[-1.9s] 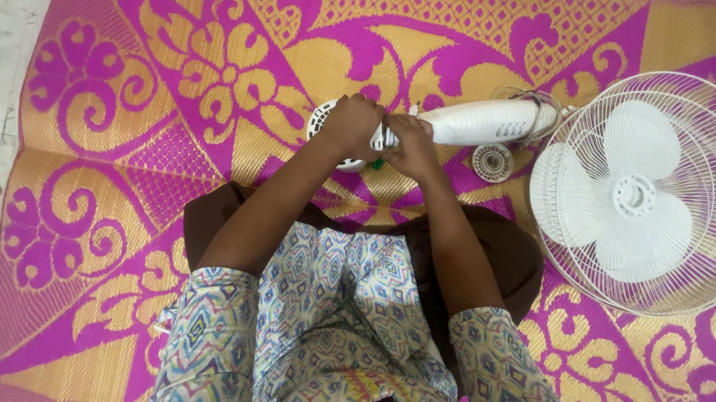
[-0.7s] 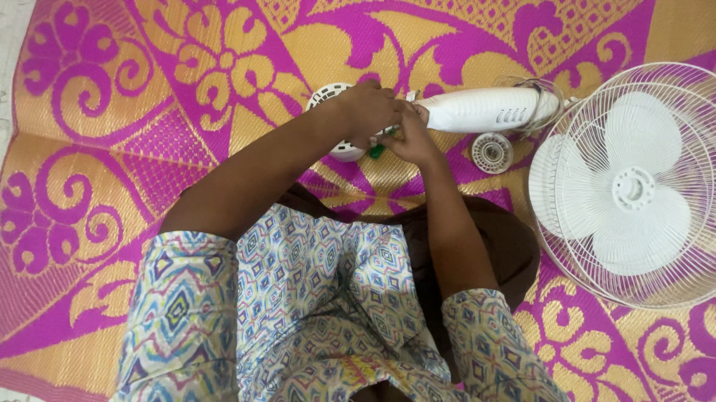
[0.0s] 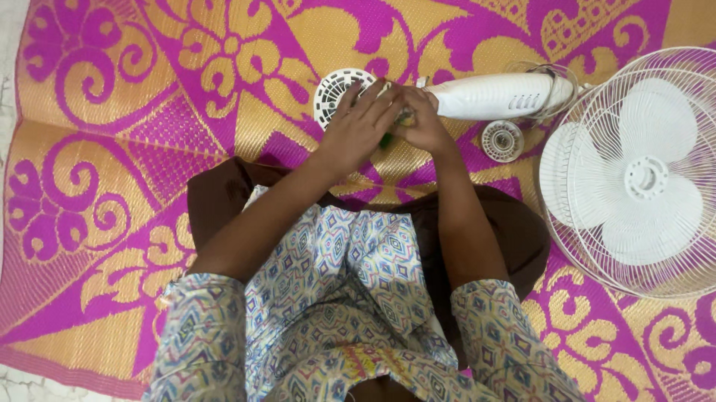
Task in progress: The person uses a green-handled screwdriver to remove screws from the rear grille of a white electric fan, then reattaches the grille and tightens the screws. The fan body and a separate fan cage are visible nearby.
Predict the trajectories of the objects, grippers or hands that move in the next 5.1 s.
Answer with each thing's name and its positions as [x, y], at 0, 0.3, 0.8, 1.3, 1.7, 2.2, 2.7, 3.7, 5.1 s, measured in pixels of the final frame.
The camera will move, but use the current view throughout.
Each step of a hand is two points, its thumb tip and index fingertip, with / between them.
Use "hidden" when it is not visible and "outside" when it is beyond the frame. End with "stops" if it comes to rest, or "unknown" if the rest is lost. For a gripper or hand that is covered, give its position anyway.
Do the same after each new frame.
white fan body with motor head: [450, 99] [440, 96] [434, 100] [435, 101] [437, 100] [438, 97] [435, 97] [450, 94] [463, 108]
left hand: [379, 146]/[396, 100] [368, 137]/[312, 99] [372, 141]/[323, 85] [373, 143]/[331, 87] [373, 144]/[332, 90] [372, 139]/[328, 87] [375, 138]/[329, 88] [375, 140]/[325, 91] [394, 139]/[392, 109]
right hand: [386, 127]/[388, 94] [385, 125]/[395, 99] [365, 142]/[373, 119] [375, 133]/[374, 134] [368, 132]/[371, 132] [368, 132]/[370, 133] [410, 127]/[410, 127] [378, 120]/[387, 117] [404, 136]/[404, 126]

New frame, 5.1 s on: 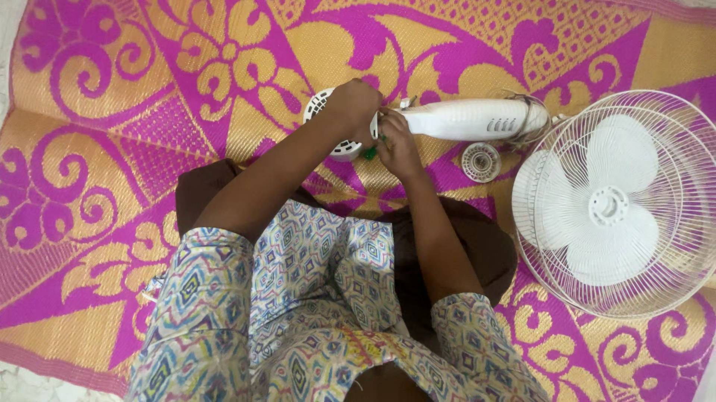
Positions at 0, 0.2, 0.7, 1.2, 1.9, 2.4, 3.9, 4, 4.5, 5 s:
white fan body with motor head: [432, 118] [432, 120] [427, 119] [420, 111] [416, 108] [410, 108] [411, 110] [413, 108] [410, 111] [400, 112]
left hand: [366, 142]/[366, 114] [368, 147]/[367, 114] [360, 146]/[302, 104] [354, 143]/[291, 91] [350, 139]/[289, 98] [348, 140]/[296, 92] [333, 147]/[338, 79] [338, 149]/[335, 77] [339, 142]/[290, 92] [336, 145]/[294, 97]
right hand: [376, 140]/[377, 131] [375, 142]/[377, 132] [370, 138]/[368, 123] [366, 134]/[376, 121] [364, 132]/[369, 121] [360, 123]/[364, 122] [367, 138]/[365, 122] [368, 138]/[365, 122] [362, 139]/[360, 116] [348, 149]/[367, 120]

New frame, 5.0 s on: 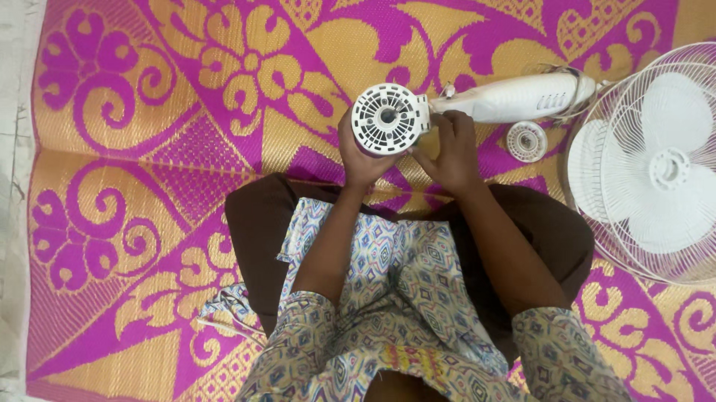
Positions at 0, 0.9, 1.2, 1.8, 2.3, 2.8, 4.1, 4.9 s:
white fan body with motor head: [474, 105] [477, 108] [481, 105] [482, 103] [482, 104] [483, 106] [491, 96] [497, 95]
left hand: [409, 149]/[360, 105] [411, 155]/[366, 108] [410, 154]/[368, 107] [411, 152]/[366, 109] [393, 157]/[363, 115] [366, 135]/[373, 133] [395, 125]/[378, 130] [404, 138]/[384, 135]
right hand: [414, 150]/[434, 117] [420, 149]/[412, 135] [420, 151]/[408, 135] [423, 151]/[410, 134] [420, 146]/[410, 131] [417, 148]/[411, 133] [401, 145]/[404, 76] [432, 122]/[436, 99]

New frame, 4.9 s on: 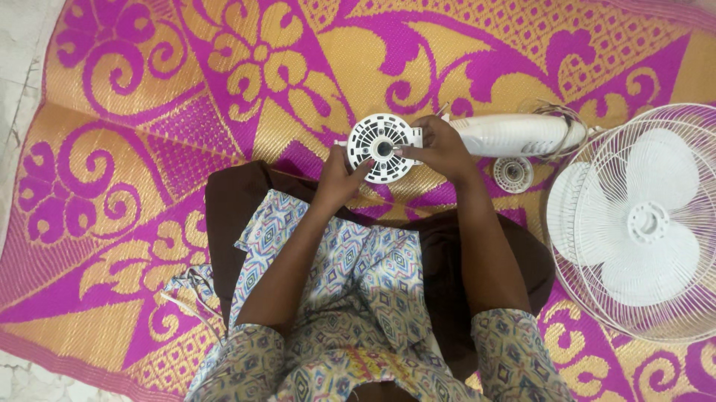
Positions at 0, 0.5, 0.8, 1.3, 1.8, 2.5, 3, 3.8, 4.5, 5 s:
left hand: [372, 162]/[353, 155] [386, 182]/[365, 130] [371, 171]/[366, 122] [354, 165]/[361, 124] [394, 144]/[353, 93] [396, 145]/[357, 92] [398, 158]/[396, 124] [403, 160]/[401, 113] stops
right hand: [401, 151]/[410, 129] [414, 131]/[413, 142] [402, 134]/[415, 142] [384, 170]/[397, 159] [386, 174]/[394, 155] [397, 170]/[399, 158] [396, 169]/[409, 162] [385, 170]/[400, 173] [402, 170]/[400, 166] [401, 170]/[400, 168]

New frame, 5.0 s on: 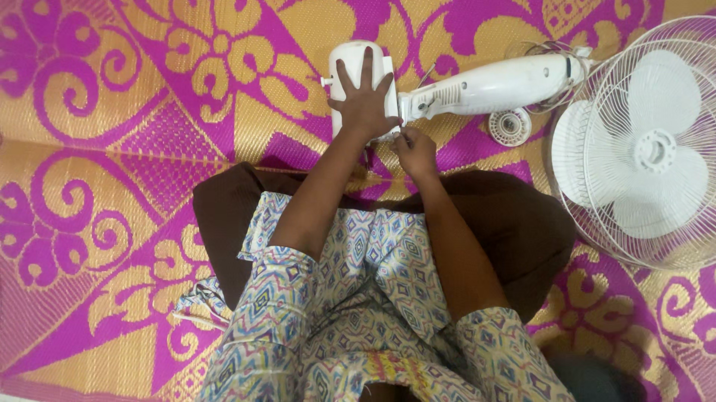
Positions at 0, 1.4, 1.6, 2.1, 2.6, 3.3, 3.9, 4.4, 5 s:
left hand: [398, 127]/[390, 75] [397, 128]/[395, 78] [397, 125]/[390, 76] [397, 123]/[387, 71] [397, 132]/[388, 75] [396, 127]/[385, 72] [379, 112]/[353, 84] [360, 132]/[338, 123] [351, 125]/[339, 125]
right hand: [398, 136]/[396, 134] [382, 137]/[402, 128] [382, 137]/[402, 130] [383, 139]/[399, 130] [382, 143]/[399, 134] [382, 142]/[401, 143] [387, 145]/[400, 131] [379, 138]/[397, 130] [381, 132]/[389, 136]

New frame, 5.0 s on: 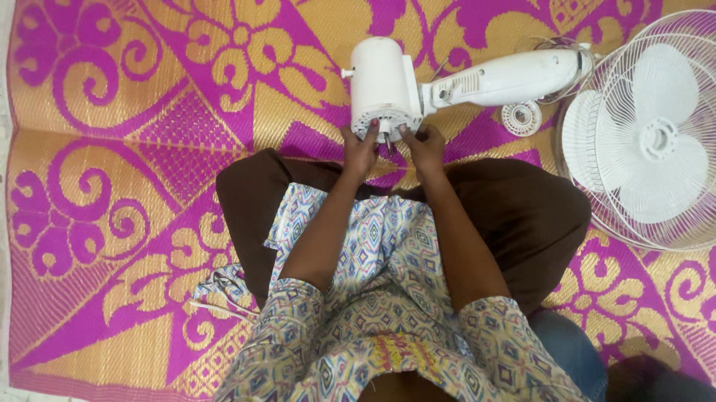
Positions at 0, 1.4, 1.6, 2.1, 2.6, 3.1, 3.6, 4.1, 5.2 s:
white fan body with motor head: [477, 85] [454, 74] [456, 79] [458, 80] [459, 71] [481, 86] [472, 85] [474, 77] [477, 78]
left hand: [373, 122]/[359, 122] [379, 130]/[336, 74] [376, 123]/[338, 76] [368, 112]/[340, 76] [370, 119]/[340, 78] [399, 127]/[361, 63] [401, 116]/[404, 43] [397, 124]/[425, 76] [407, 122]/[426, 85]
right hand: [402, 129]/[409, 133] [359, 144]/[368, 115] [358, 137]/[350, 108] [363, 125]/[365, 99] [359, 140]/[362, 112] [411, 105]/[428, 91] [405, 116]/[418, 81] [416, 111]/[423, 86] [419, 110]/[421, 99]

